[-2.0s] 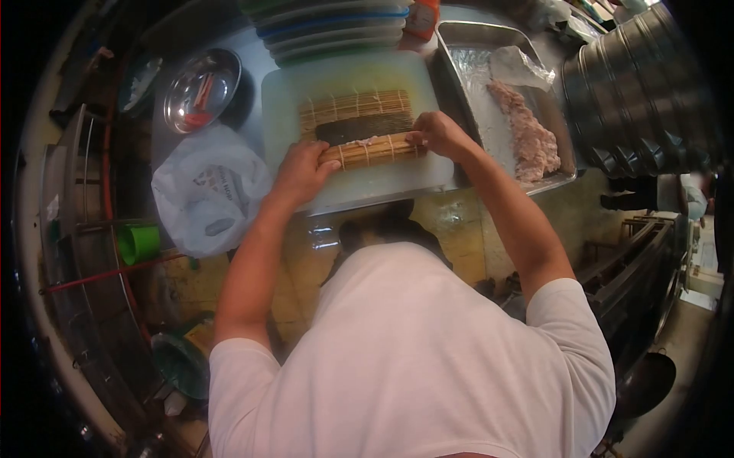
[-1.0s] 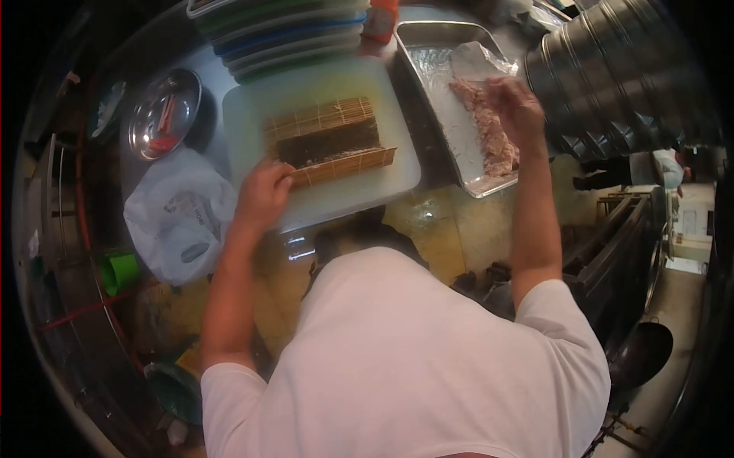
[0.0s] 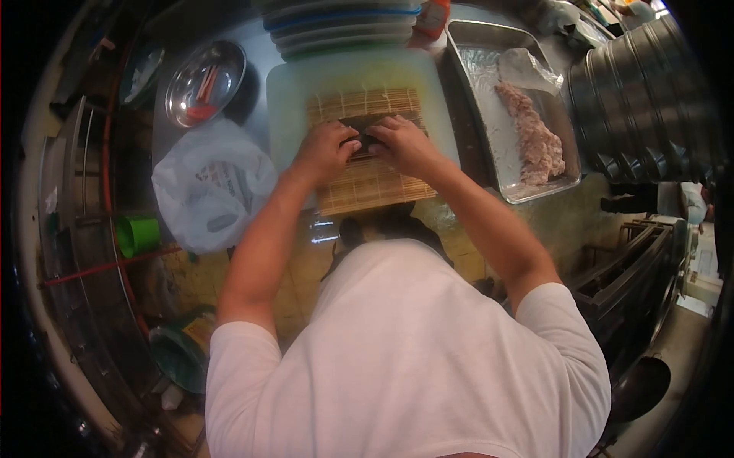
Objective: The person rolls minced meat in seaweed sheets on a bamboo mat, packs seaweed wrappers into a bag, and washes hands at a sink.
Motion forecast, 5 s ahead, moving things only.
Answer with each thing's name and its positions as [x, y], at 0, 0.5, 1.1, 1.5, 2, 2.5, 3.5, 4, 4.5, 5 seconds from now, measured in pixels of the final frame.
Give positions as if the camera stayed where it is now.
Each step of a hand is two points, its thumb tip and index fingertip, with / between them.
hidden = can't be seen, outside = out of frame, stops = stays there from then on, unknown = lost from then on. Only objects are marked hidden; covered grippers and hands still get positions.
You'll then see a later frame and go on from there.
seaweed roll filled with minced meat: [365, 142] [382, 137] [384, 134] [382, 133] [384, 129] [385, 132] [384, 136] [382, 134] [379, 137] [361, 140]
left hand: [357, 149]/[353, 135] [349, 151]/[341, 126] [349, 150]/[343, 128] [349, 151]/[343, 127] [349, 150]/[347, 129] [351, 152]/[348, 128] [350, 152]/[346, 131] [349, 152]/[343, 132] [343, 150]/[338, 130] [342, 157]/[325, 136]
right hand: [373, 144]/[370, 130] [536, 126]/[535, 119] [521, 105]/[518, 111] [489, 97]/[486, 98] [479, 90]/[485, 93] [496, 168]/[493, 164] [494, 164]/[504, 177] [500, 175]/[496, 177] [505, 168]/[509, 174] [345, 108]/[349, 118]

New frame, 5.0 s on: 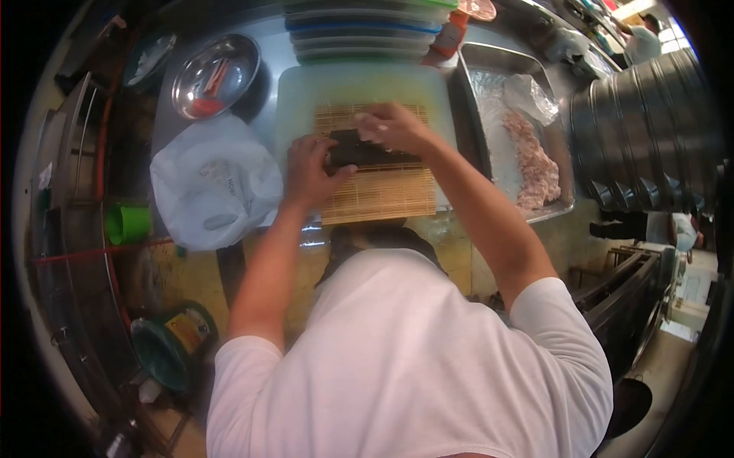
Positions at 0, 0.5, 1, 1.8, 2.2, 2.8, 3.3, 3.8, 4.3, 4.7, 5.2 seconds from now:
seaweed roll filled with minced meat: [369, 152] [340, 158] [360, 152] [384, 149] [382, 150] [379, 139] [380, 130] [375, 124] [348, 130] [371, 149] [365, 152]
left hand: [349, 167]/[334, 144] [348, 169]/[331, 146] [348, 168]/[332, 146] [350, 171]/[340, 146] [347, 170]/[334, 147] [360, 172]/[361, 131] [358, 152]/[362, 113] [361, 137]/[365, 102] [379, 143]/[366, 135] [386, 159]/[382, 152] [380, 167]/[377, 150]
right hand: [358, 119]/[360, 129] [335, 146]/[328, 140] [380, 144]/[371, 142] [459, 129]/[456, 126] [514, 152]/[516, 145] [384, 171]/[400, 131] [380, 156]/[399, 113] [391, 137]/[396, 110] [389, 138]/[382, 133] [397, 131]/[371, 128] [396, 134]/[376, 121]

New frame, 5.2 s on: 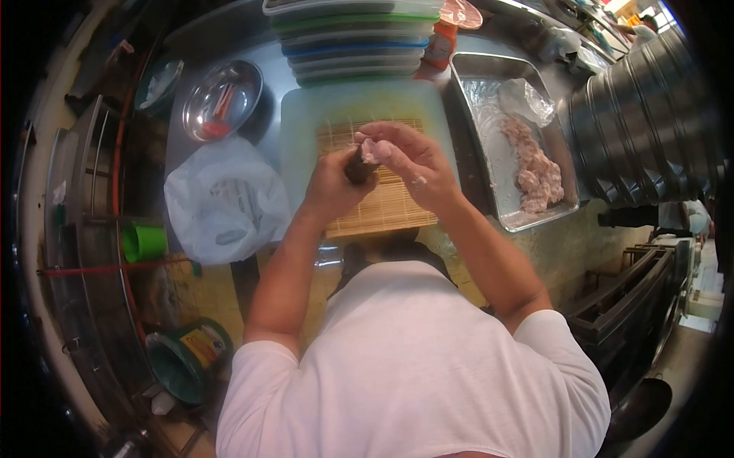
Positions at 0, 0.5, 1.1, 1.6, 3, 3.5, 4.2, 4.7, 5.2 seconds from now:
seaweed roll filled with minced meat: [360, 165] [356, 170] [358, 177] [355, 174] [348, 170] [369, 145] [366, 171] [379, 172] [378, 173]
left hand: [374, 178]/[371, 163] [376, 184]/[371, 173] [377, 196]/[376, 186] [373, 191]/[370, 180] [373, 185]/[360, 184] [371, 158]/[364, 139] [394, 179]/[385, 177] [402, 181]/[393, 177] [399, 181]/[391, 177]
right hand: [381, 145]/[363, 135] [375, 167]/[363, 140] [375, 178]/[362, 146] [370, 182]/[356, 142] [391, 153]/[386, 139] [376, 175]/[372, 139] [464, 142]/[459, 133] [509, 141]/[508, 135] [504, 120]/[502, 117]

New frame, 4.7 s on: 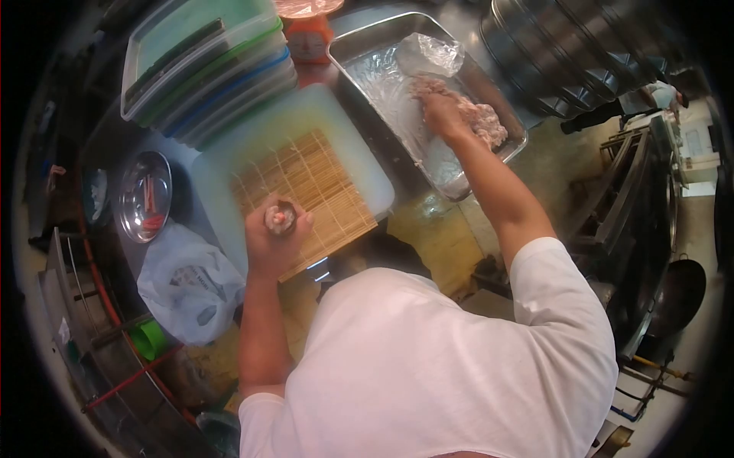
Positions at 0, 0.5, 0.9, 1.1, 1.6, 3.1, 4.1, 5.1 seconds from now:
seaweed roll filled with minced meat: [281, 219] [282, 218] [276, 218] [288, 207] [280, 228] [260, 265] [234, 284] [250, 269]
pinch of minced meat: hidden hidden [373, 106] [294, 192] [267, 232] hidden hidden hidden
left hand: [307, 216]/[297, 217] [306, 216]/[296, 216] [297, 215]/[285, 215] [307, 208]/[295, 206] [300, 229]/[292, 215] [277, 254]/[271, 238] [253, 273]/[240, 258] [269, 262]/[260, 253]
right hand: [424, 103]/[422, 98] [409, 85]/[407, 83] [373, 104]/[371, 99] [298, 193]/[286, 182] [267, 234]/[268, 220] [249, 287]/[228, 268] [231, 310]/[211, 289] [269, 318]/[223, 283]

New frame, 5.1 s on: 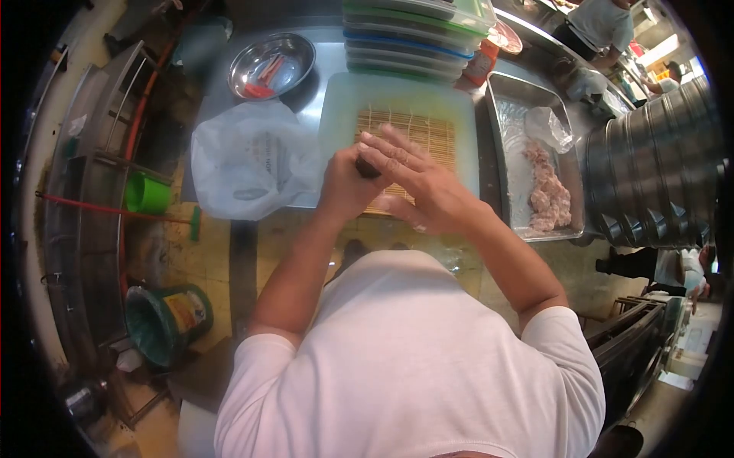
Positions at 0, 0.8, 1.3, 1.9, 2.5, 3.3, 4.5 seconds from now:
seaweed roll filled with minced meat: [367, 167] [398, 165] [405, 175] [405, 155] outside outside outside
white plastic bag: [255, 159] [255, 159] [255, 159] [255, 159] [255, 159] [255, 159] [233, 160]
left hand: [390, 172]/[385, 161] [392, 191]/[380, 171] [390, 189]/[399, 157] [389, 162]/[392, 146] outside outside [250, 198]/[242, 192]
right hand: [378, 205]/[367, 148] [415, 184]/[411, 158] [412, 189]/[416, 159] [427, 163]/[419, 147] outside outside [274, 180]/[272, 170]

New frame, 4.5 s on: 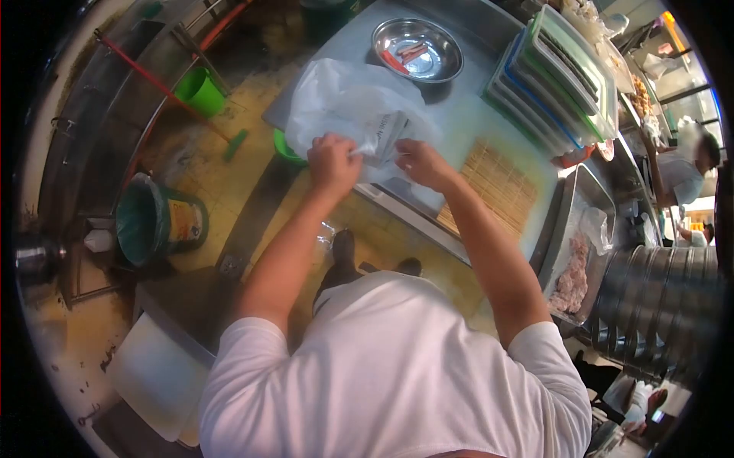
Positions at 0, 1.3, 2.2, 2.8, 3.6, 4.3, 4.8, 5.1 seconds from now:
white plastic bag: [358, 114] [351, 113] [347, 109] [342, 115] [334, 118] [355, 99] [359, 108] [362, 101]
packet of nori sheets: hidden [349, 133] [349, 133] hidden hidden [350, 138] [329, 135] [284, 141]
left hand: [355, 159]/[349, 149] [308, 149]/[297, 137] [284, 131]/[270, 118] [344, 143]/[343, 149] [314, 137]/[311, 134] [336, 110]/[329, 105] [282, 124]/[293, 113] [230, 137]/[245, 127]
right hand: [395, 158]/[392, 147] [378, 146]/[384, 149] [404, 110]/[405, 106] [376, 131]/[373, 130] [409, 116]/[410, 121] [418, 94]/[421, 98] [434, 75]/[435, 75] [440, 77]/[439, 78]

